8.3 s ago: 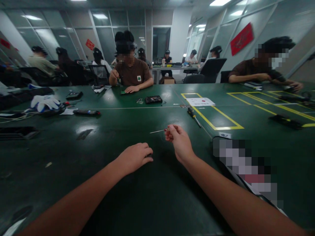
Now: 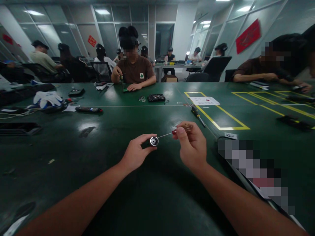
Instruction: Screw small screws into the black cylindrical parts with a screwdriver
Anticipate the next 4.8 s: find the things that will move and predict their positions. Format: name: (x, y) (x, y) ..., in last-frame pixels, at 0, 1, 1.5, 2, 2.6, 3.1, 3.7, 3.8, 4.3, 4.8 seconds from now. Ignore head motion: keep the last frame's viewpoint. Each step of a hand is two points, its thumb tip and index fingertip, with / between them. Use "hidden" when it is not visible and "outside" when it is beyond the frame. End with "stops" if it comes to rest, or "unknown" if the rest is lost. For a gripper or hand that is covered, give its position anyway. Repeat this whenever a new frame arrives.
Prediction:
black cylindrical part with silver rim: (152, 142) (149, 141) (148, 140) (148, 138) stops
small red-handled screwdriver: (173, 132) (166, 135) (165, 134) (169, 131) (160, 140) (161, 136) (166, 133) (168, 132) (165, 132) (163, 133)
left hand: (156, 147)/(157, 136) (152, 144)/(155, 134) (150, 143)/(153, 133) (150, 142)/(152, 131) (149, 141)/(151, 132) (148, 141)/(152, 131) (149, 141)/(153, 132) (149, 140)/(152, 130) stops
right hand: (179, 128)/(177, 128) (164, 137)/(163, 134) (169, 129)/(168, 130) (176, 122)/(173, 127) (162, 140)/(159, 144) (165, 134)/(164, 133) (172, 125)/(170, 129) (173, 125)/(171, 130) (171, 126)/(169, 128) (168, 130)/(165, 130)

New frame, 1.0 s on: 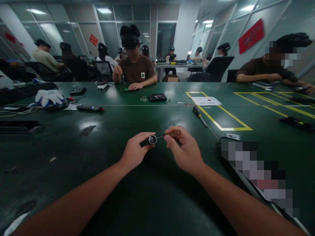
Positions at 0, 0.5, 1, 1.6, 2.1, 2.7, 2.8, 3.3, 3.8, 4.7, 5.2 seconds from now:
small red-handled screwdriver: (167, 135) (166, 133) (170, 131) (161, 139) (162, 136) (167, 132) (169, 132) (167, 131) (164, 133) (162, 139) (164, 133)
left hand: (153, 144)/(155, 134) (151, 143)/(154, 133) (151, 141)/(153, 131) stops
right hand: (165, 136)/(164, 134) (171, 128)/(169, 129) (177, 122)/(174, 127) (163, 140)/(160, 143) (166, 133)/(165, 133) (174, 125)/(171, 129) (174, 124)/(172, 130) (173, 126)/(170, 127) (169, 129)/(166, 129) (167, 132)/(159, 135) (168, 130)/(165, 131)

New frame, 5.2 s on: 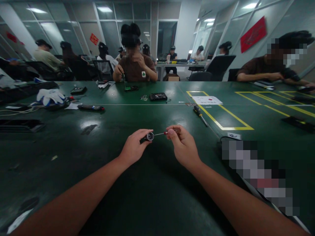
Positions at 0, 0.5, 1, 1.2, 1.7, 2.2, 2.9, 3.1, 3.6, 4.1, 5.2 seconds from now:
small red-handled screwdriver: (165, 132) (170, 130) (165, 132) (166, 132) (163, 137) (165, 132) (173, 131) (172, 130) (168, 131) stops
right hand: (169, 130)/(166, 131) (176, 123)/(173, 127) (170, 128)/(167, 130) (171, 128)/(168, 130) (168, 133)/(162, 138) (171, 127)/(168, 129) (178, 121)/(175, 129) (179, 121)/(176, 125) (174, 126)/(171, 128) (171, 127)/(168, 127) (171, 129)/(169, 126)

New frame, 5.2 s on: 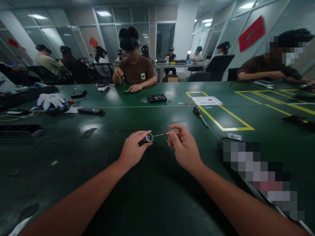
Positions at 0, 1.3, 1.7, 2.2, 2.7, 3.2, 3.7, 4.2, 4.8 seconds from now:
right hand: (170, 132)/(168, 128) (171, 133)/(168, 133) (169, 134)/(168, 129) (169, 134)/(166, 130) (167, 134)/(166, 135) (167, 133)/(165, 132) (176, 124)/(173, 128) (167, 134)/(164, 133) (168, 132)/(165, 132)

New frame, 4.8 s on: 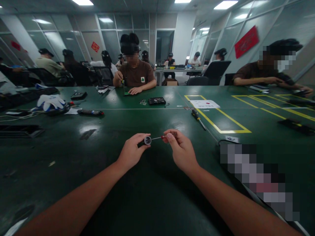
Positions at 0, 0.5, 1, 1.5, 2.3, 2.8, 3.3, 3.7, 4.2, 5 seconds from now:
small red-handled screwdriver: (162, 137) (168, 134) (164, 135) (164, 135) (162, 137) (169, 133) (164, 135) (164, 134) (164, 135) (162, 138)
right hand: (166, 133)/(164, 134) (174, 127)/(171, 130) (169, 131)/(166, 132) (169, 131)/(166, 132) (167, 133)/(165, 133) (176, 125)/(173, 129) (170, 129)/(167, 131) (170, 130)/(166, 131) (170, 130)/(166, 131) (167, 132)/(164, 133)

